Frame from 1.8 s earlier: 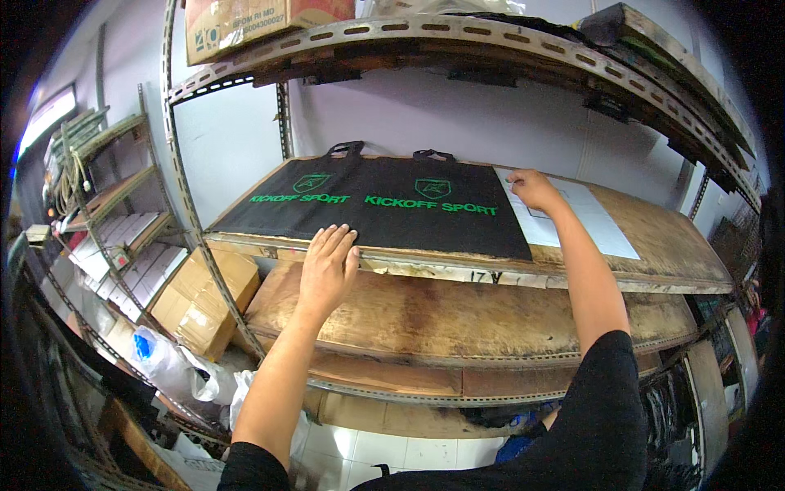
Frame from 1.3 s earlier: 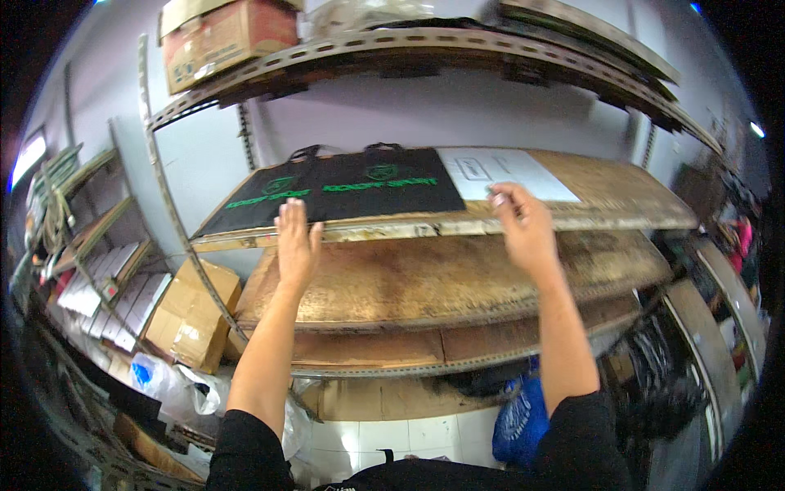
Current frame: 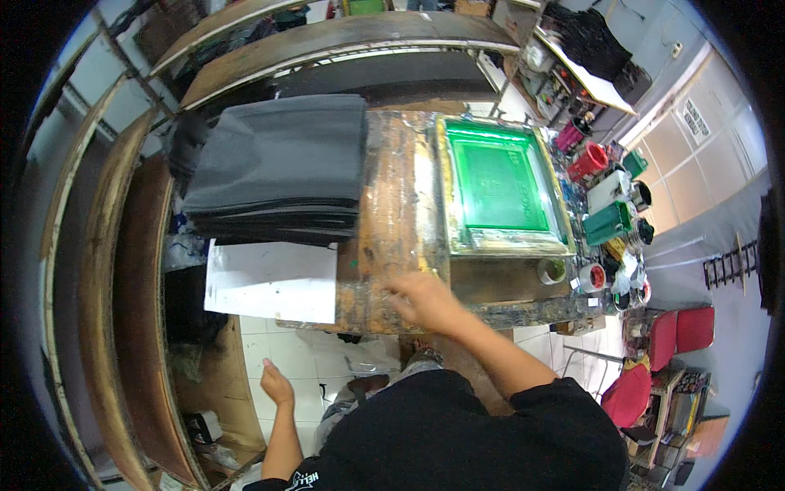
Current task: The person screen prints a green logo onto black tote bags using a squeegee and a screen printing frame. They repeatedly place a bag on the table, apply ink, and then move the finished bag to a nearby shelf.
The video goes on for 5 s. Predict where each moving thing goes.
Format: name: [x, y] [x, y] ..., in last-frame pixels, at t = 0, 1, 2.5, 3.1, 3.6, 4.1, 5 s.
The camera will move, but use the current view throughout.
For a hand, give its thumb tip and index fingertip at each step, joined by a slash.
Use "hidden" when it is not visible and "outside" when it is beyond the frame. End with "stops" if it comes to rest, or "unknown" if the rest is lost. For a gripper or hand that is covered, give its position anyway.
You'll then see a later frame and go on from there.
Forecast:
screen printing frame with green ink: [503, 188] [506, 186] [511, 190] [509, 194] [510, 190] [509, 187] [551, 139]
wooden squeegee: [509, 239] [509, 239] [509, 239] [509, 239] [509, 239] [509, 239] [558, 120]
left hand: [267, 360]/[280, 373] [449, 264]/[452, 274] [449, 232]/[456, 248] [449, 271]/[443, 279] [446, 271]/[438, 277] [436, 246]/[435, 257] [531, 195]/[512, 173]
right hand: [392, 301]/[388, 286] [520, 256]/[518, 236] [519, 253]/[514, 236] [520, 248]/[517, 232] [516, 249]/[512, 231] [508, 254]/[505, 237] [541, 123]/[556, 122]

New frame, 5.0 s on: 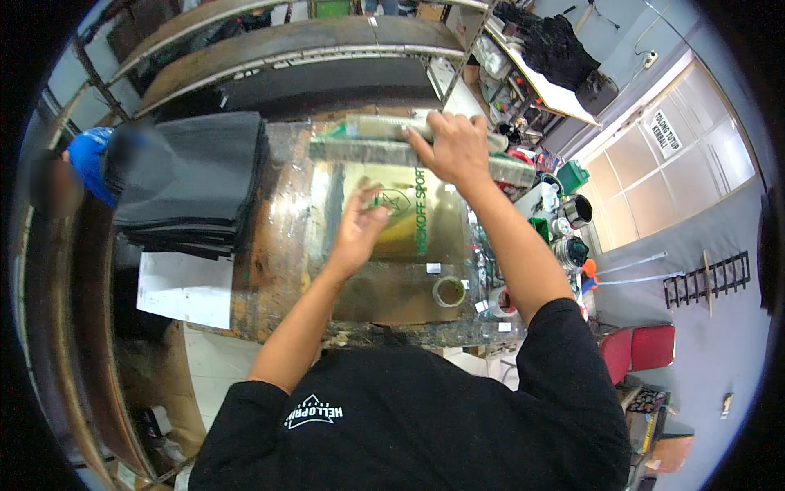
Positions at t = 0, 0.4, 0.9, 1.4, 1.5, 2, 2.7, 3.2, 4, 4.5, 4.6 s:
screen printing frame with green ink: [417, 152] [410, 133] [421, 128] [420, 130] [415, 129] [399, 126] [394, 110] [394, 115] [400, 130] stops
wooden squeegee: [423, 130] [419, 106] [419, 103] [418, 105] [416, 104] [420, 108] [408, 115] [409, 113] [419, 105] [432, 101] [428, 99]
roll of clear tape: [449, 291] [448, 293] [516, 296] stops
left hand: [384, 218]/[380, 192] [441, 317]/[443, 307] [504, 310]/[507, 303] [391, 296]/[385, 287] [323, 293]/[318, 291] [282, 287]/[279, 299] [264, 252]/[246, 252] [238, 230]/[206, 217] [249, 218]/[220, 206] stops
right hand: [405, 135]/[433, 132] [403, 110]/[435, 110] [404, 108]/[432, 106] [403, 108]/[428, 104] [406, 108]/[431, 104] [426, 115]/[447, 110] [406, 130]/[440, 116] [412, 126]/[439, 113] [430, 104]/[453, 105] [441, 95]/[461, 94] [442, 93]/[460, 90]

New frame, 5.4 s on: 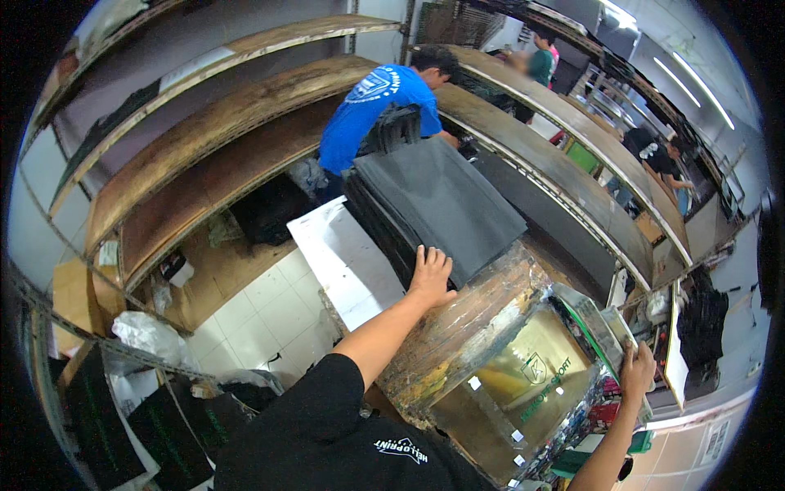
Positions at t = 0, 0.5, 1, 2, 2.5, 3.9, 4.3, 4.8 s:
black tote bag: [442, 203] [442, 203] [442, 203] [448, 208] [475, 233] [523, 373] stops
left hand: [455, 292]/[448, 258] [455, 294]/[449, 259] [455, 294]/[450, 259] [462, 277]/[450, 267] [499, 314]/[500, 309] [493, 450]/[521, 422] [493, 454]/[521, 427] [485, 448]/[508, 416]

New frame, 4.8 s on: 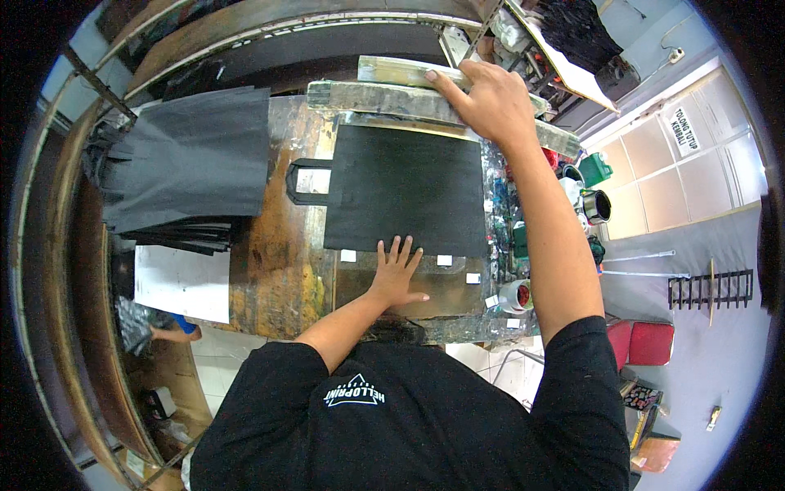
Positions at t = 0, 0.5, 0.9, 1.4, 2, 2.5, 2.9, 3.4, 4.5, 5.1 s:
screen printing frame with green ink: [442, 106] [427, 156] [410, 183] [410, 188] [405, 192] [404, 194] [409, 187] stops
wooden squeegee: [448, 80] [437, 152] [417, 196] [413, 235] [409, 120] [414, 115] [409, 122] [410, 127] [405, 199] [404, 253]
black tote bag: [406, 190] [307, 180] stops
left hand: [429, 296]/[419, 249] [297, 184]/[346, 165] [317, 244]/[349, 250] [322, 249]/[349, 259] [316, 260]/[339, 268] [317, 252]/[337, 280] [360, 220]/[350, 238] [394, 130]/[377, 118] [389, 206]/[370, 193] [377, 263]/[370, 246]
right hand: [432, 79]/[469, 81] [423, 158]/[447, 140] [434, 213]/[434, 188] [426, 243]/[421, 224] [417, 129]/[412, 114] [424, 124]/[422, 103] [416, 122]/[411, 113] [437, 139]/[436, 127] [436, 211]/[435, 197] [440, 264]/[436, 249]

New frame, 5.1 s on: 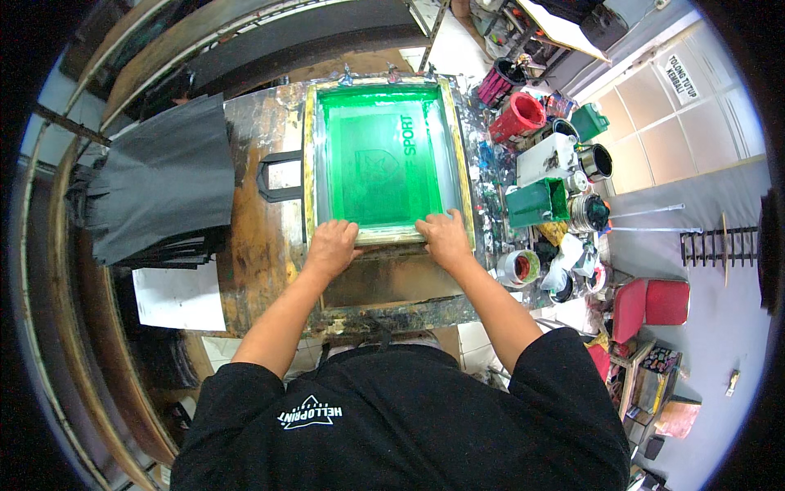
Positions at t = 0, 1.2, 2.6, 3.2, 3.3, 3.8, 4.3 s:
screen printing frame with green ink: [386, 162] [385, 168] [396, 102] [389, 71] [386, 70] [396, 66] [399, 67]
wooden squeegee: [388, 234] [389, 241] [390, 60] [381, 20] [380, 19] [418, 22] [419, 20]
black tote bag: [280, 177] [280, 177] [280, 177] [384, 168] [385, 167] [392, 156] [344, 226]
left hand: [360, 248]/[350, 232] [329, 270]/[306, 240] [278, 122]/[253, 104] [330, 231]/[301, 221] [331, 230]/[303, 220] [347, 190]/[331, 172] [291, 258]/[276, 231]
right hand: [429, 241]/[421, 226] [409, 255]/[394, 236] [380, 65]/[419, 46] [373, 18]/[422, 10] [376, 17]/[423, 7] [426, 8]/outside [427, 15]/outside

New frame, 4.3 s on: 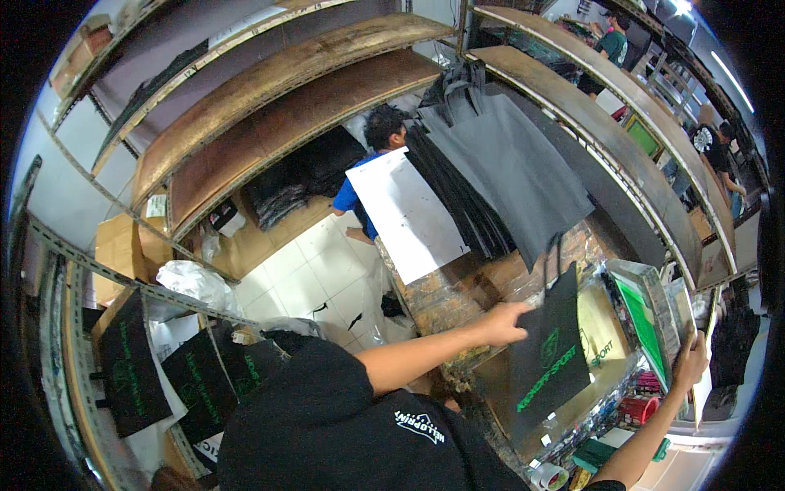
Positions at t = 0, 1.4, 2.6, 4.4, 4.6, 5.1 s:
screen printing frame with green ink: [644, 319] [652, 324] [643, 314] [661, 333] [669, 330] [666, 338]
black tote bag: [548, 356] [481, 345] [389, 242] [397, 220] stops
black tote bag: [509, 172] [509, 172] [509, 172] [513, 173] [524, 192] [568, 318]
left hand: [523, 335]/[532, 311] [414, 344]/[407, 342] [324, 207]/[322, 207] [515, 248]/[525, 242] [521, 274]/[535, 272] [541, 397]/[557, 383]
right hand: [689, 328]/[700, 331] [683, 316]/[694, 315] [691, 333]/[694, 338] [685, 324]/[689, 335] [689, 314]/[690, 329] [687, 317]/[690, 328]

